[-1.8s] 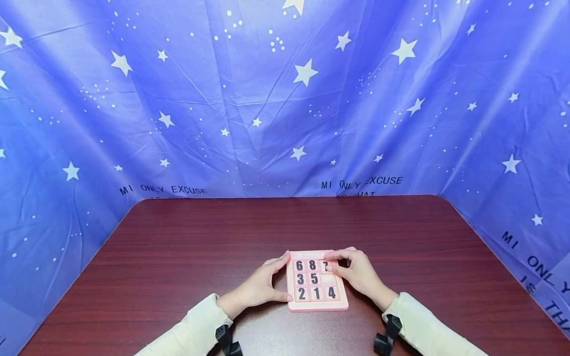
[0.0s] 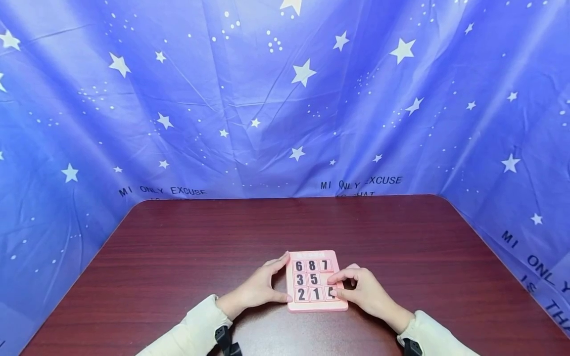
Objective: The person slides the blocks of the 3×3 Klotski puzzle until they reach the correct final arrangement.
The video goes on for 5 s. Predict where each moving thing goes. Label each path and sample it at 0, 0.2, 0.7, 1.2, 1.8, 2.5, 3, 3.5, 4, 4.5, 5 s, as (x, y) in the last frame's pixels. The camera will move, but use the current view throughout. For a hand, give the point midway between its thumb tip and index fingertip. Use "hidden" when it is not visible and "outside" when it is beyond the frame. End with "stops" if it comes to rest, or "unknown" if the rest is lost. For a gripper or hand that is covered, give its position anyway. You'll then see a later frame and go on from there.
pink number 4 tile: (330, 293) (330, 292) (328, 283) (328, 279) stops
right hand: (336, 290) (335, 289) (332, 279) (334, 275) (326, 287) (315, 295) (316, 294) (319, 294) (321, 294) (314, 296) (313, 296)

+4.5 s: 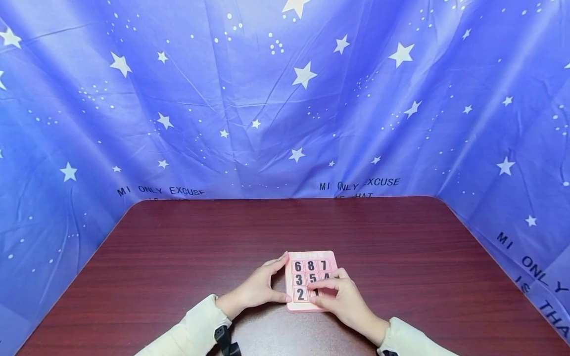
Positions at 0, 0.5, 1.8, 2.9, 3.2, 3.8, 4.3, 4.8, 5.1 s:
pink number 1 tile: (316, 294) (316, 294) (328, 293) hidden hidden hidden hidden hidden hidden
right hand: (313, 296) (312, 296) (323, 295) (311, 298) (305, 297) (298, 297) (294, 296) (301, 297) (308, 297)

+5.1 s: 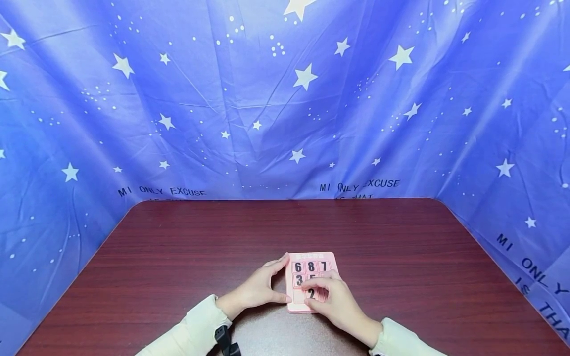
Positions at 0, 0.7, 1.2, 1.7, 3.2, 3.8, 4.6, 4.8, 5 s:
pink number 3 tile: (299, 281) (299, 281) (299, 281) (300, 281) (300, 296) stops
pink number 6 tile: (298, 267) (298, 267) (298, 267) (298, 267) (298, 267) (298, 267) (299, 281) stops
right hand: (308, 297) (312, 290) (309, 281) (309, 283) (310, 275) (309, 267) (308, 280) (308, 281) (312, 275)

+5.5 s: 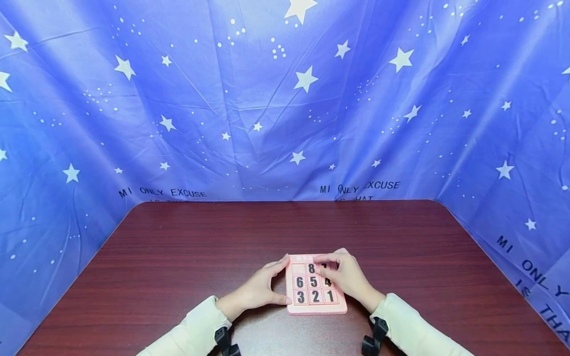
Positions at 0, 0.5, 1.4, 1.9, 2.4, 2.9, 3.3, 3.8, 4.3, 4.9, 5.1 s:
pink number 8 tile: (311, 268) (311, 269) (311, 268) (308, 269) (299, 269) stops
pink number 7 tile: (324, 268) (324, 268) (324, 268) (324, 268) (324, 268) (324, 268) (323, 269) (322, 269) (319, 268) (312, 269) (311, 269)

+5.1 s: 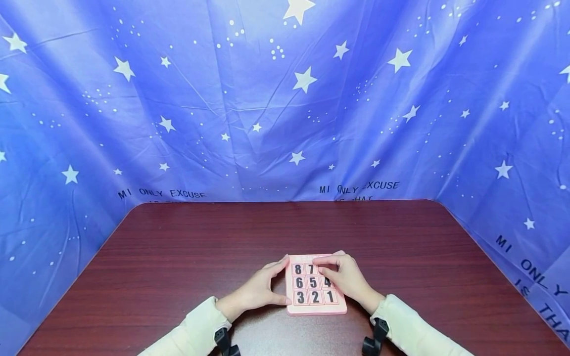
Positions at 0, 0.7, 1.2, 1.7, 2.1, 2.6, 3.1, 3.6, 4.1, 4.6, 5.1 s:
pink number 4 tile: (328, 283) (327, 282) (327, 281) (326, 272) stops
pink number 1 tile: (330, 297) (330, 297) (330, 297) (330, 297) (330, 297) (330, 297) (330, 297) (329, 293) (327, 283) stops
right hand: (321, 268) (332, 277) (332, 278) (330, 270) (330, 269) (330, 266) (334, 283) (333, 291) (332, 282) (330, 282) (321, 294)

